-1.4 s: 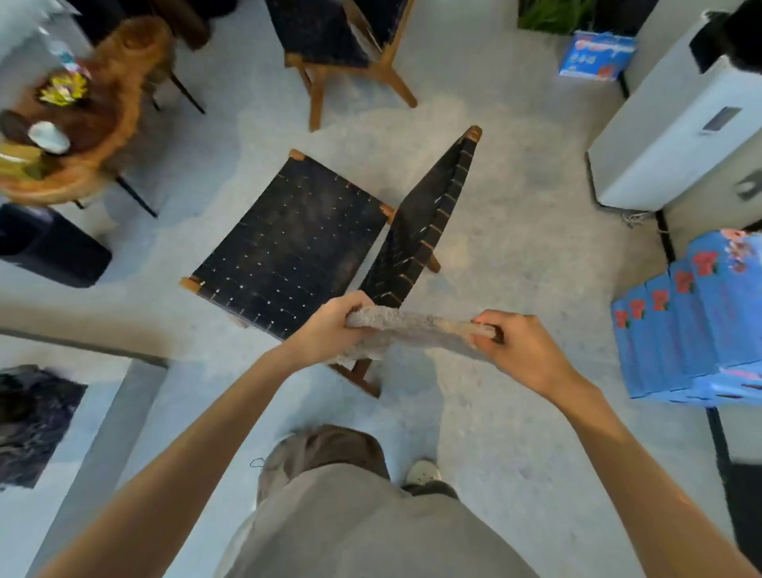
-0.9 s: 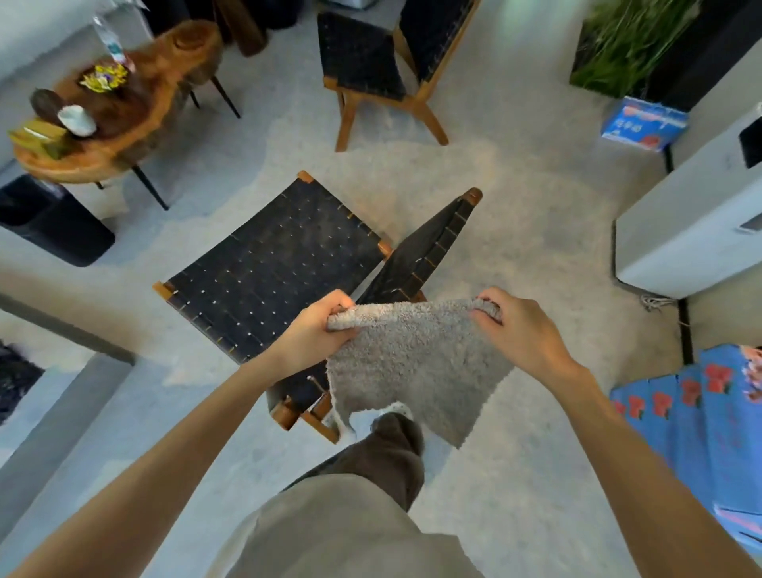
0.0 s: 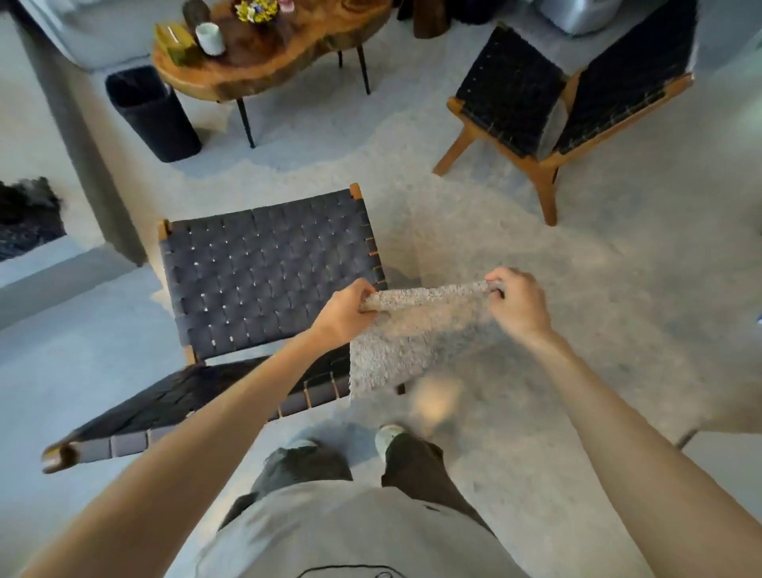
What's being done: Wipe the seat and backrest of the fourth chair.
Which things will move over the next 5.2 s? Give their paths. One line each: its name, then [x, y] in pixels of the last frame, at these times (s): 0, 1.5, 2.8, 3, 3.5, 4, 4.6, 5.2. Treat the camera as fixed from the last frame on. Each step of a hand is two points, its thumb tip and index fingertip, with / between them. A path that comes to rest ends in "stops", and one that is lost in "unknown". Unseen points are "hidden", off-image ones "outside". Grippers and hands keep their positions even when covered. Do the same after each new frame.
gray cleaning cloth: [419, 331] [421, 356] [389, 362] [392, 360] [397, 355] [272, 408] [33, 470] [75, 449]
left hand: [377, 311]/[371, 298] [392, 378]/[400, 351] [351, 371]/[356, 368] [356, 380]/[362, 364] [387, 380]/[382, 351] [248, 430]/[248, 397] outside [65, 456]/[58, 430]
right hand: [498, 295]/[486, 285] [432, 333]/[425, 307] [413, 364]/[408, 315] [412, 366]/[413, 319] [410, 366]/[407, 334] [282, 426]/[276, 384] [49, 466]/[41, 416] [97, 453]/[72, 424]

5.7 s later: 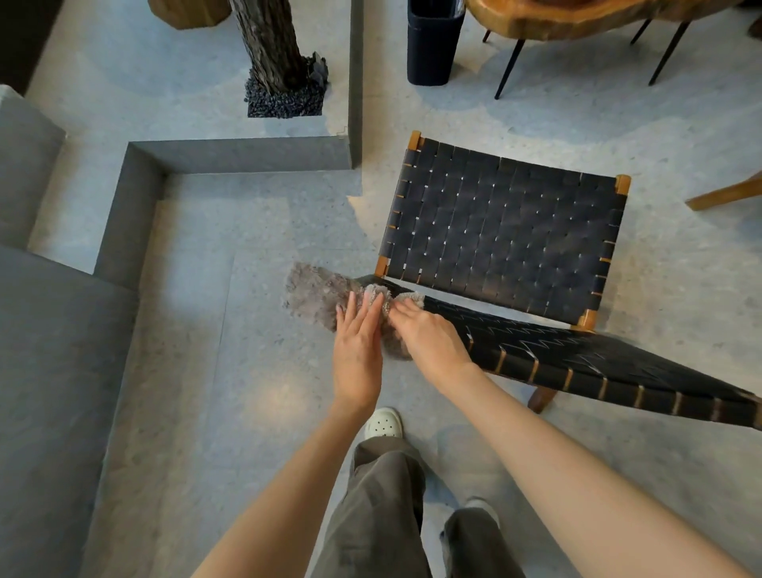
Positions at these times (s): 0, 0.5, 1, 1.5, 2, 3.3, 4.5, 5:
gray cleaning cloth: [363, 305] [570, 414] outside [667, 523] [595, 405] [694, 418] [614, 359] [593, 354]
left hand: [373, 327]/[378, 293] [567, 416]/[560, 425] outside/[670, 558] [637, 506]/[648, 490] [595, 395]/[597, 391] [706, 420]/[714, 416] [599, 366]/[616, 355] [579, 363]/[598, 353]
right hand: [406, 323]/[385, 292] [608, 433]/[578, 405] outside [657, 558]/[695, 527] [616, 408]/[620, 403] [742, 429]/outside [626, 369]/[648, 360] [605, 362]/[615, 357]

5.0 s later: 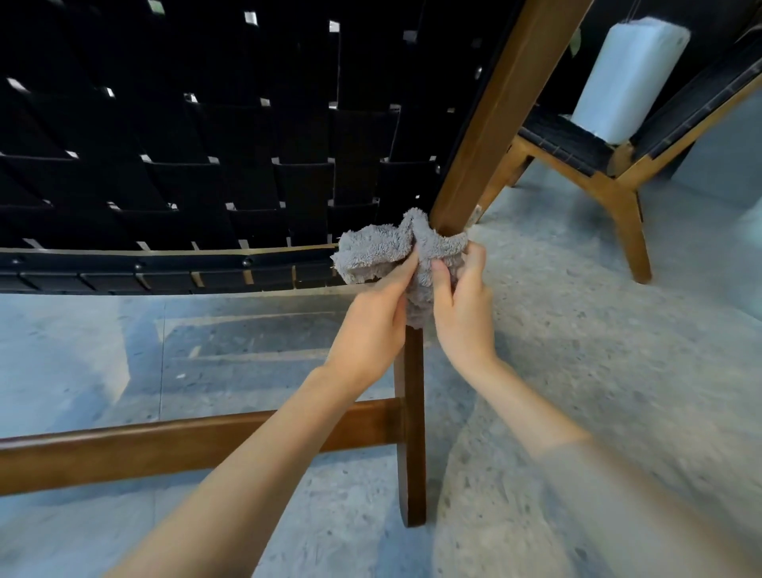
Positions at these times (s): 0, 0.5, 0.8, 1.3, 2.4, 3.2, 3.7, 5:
gray cleaning cloth: [411, 256] [409, 345] [405, 333] [409, 366] [410, 403] [425, 464] [412, 465] [298, 433]
left hand: [400, 297]/[414, 244] [401, 338]/[378, 296] [406, 306]/[397, 278] [405, 337]/[402, 315] [408, 382]/[407, 383] [412, 456]/[387, 436] [407, 441]/[383, 443] [280, 411]/[259, 392]
right hand: [438, 260]/[449, 248] [440, 304]/[448, 291] [421, 289]/[421, 270] [412, 325]/[411, 347] [418, 373]/[412, 390] [440, 443]/[424, 445] [414, 416]/[407, 407] [323, 381]/[343, 346]

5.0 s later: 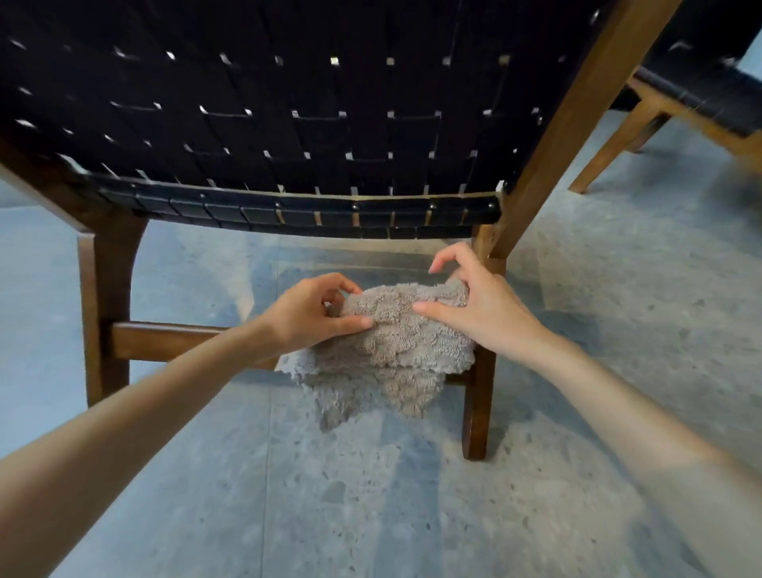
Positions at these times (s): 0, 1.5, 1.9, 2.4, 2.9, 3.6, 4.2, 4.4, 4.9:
gray cleaning cloth: [387, 342] outside outside outside outside [448, 153] outside outside [409, 143]
left hand: [375, 323]/[359, 308] outside [362, 0]/outside outside [329, 65]/outside [268, 34]/outside outside outside [228, 6]/outside
right hand: [411, 303]/[430, 278] outside outside outside [538, 44]/outside [452, 194]/[423, 141] outside outside [408, 207]/[368, 123]

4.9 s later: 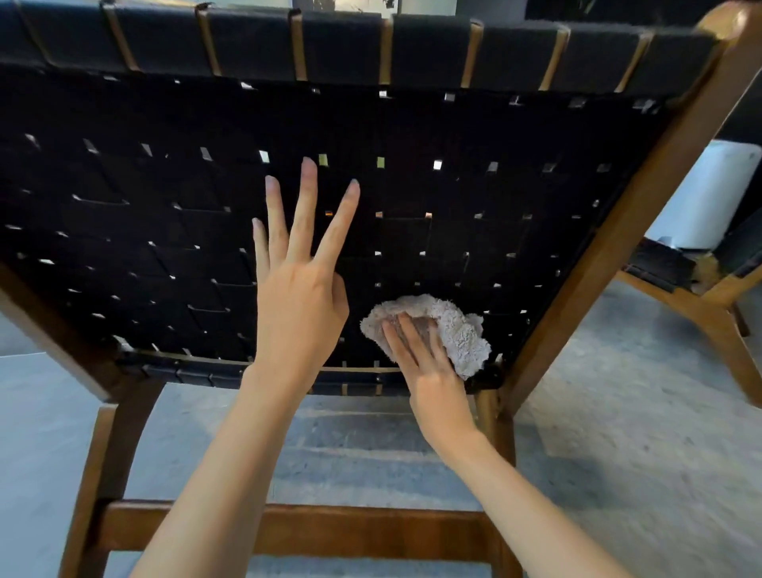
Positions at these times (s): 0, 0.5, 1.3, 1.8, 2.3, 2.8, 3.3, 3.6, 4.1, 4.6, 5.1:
gray cleaning cloth: [426, 333] [412, 347] [402, 192] [396, 139] [375, 168] [379, 358] [276, 238] [261, 163] [286, 292] [292, 369] [154, 150]
left hand: [314, 268]/[341, 180] [277, 254]/[298, 161] [255, 232]/[252, 129] [255, 238]/[253, 134] [259, 257]/[259, 164] [228, 284]/[257, 192] [155, 270]/[157, 160] [129, 279]/[125, 169] [119, 287]/[122, 179] [115, 285]/[110, 176] [88, 289]/[79, 185]
right hand: [426, 381]/[395, 320] [417, 368]/[380, 349] [373, 232]/[369, 182] [394, 136]/[359, 119] [372, 185]/[339, 151] [370, 372]/[341, 353] [295, 252]/[251, 221] [270, 196]/[208, 123] [299, 306]/[247, 276] [302, 386]/[250, 358] [159, 172]/[84, 115]

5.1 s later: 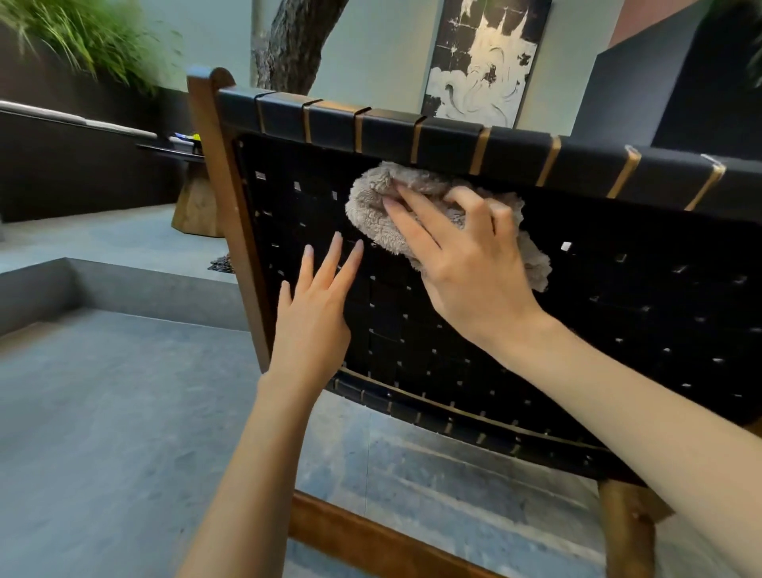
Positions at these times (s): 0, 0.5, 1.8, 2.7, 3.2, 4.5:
gray cleaning cloth: [438, 222] [414, 319] [345, 306] [275, 197] [303, 313] [533, 448]
left hand: [327, 307]/[353, 231] [308, 323]/[323, 251] [226, 248]/[232, 164] [163, 252]/[216, 168] [194, 303]/[243, 230] [436, 447]/[462, 391]
right hand: [434, 237]/[400, 192] [422, 328]/[383, 296] [343, 325]/[313, 292] [250, 203]/[254, 163] [297, 329]/[282, 292] [566, 503]/[518, 441]

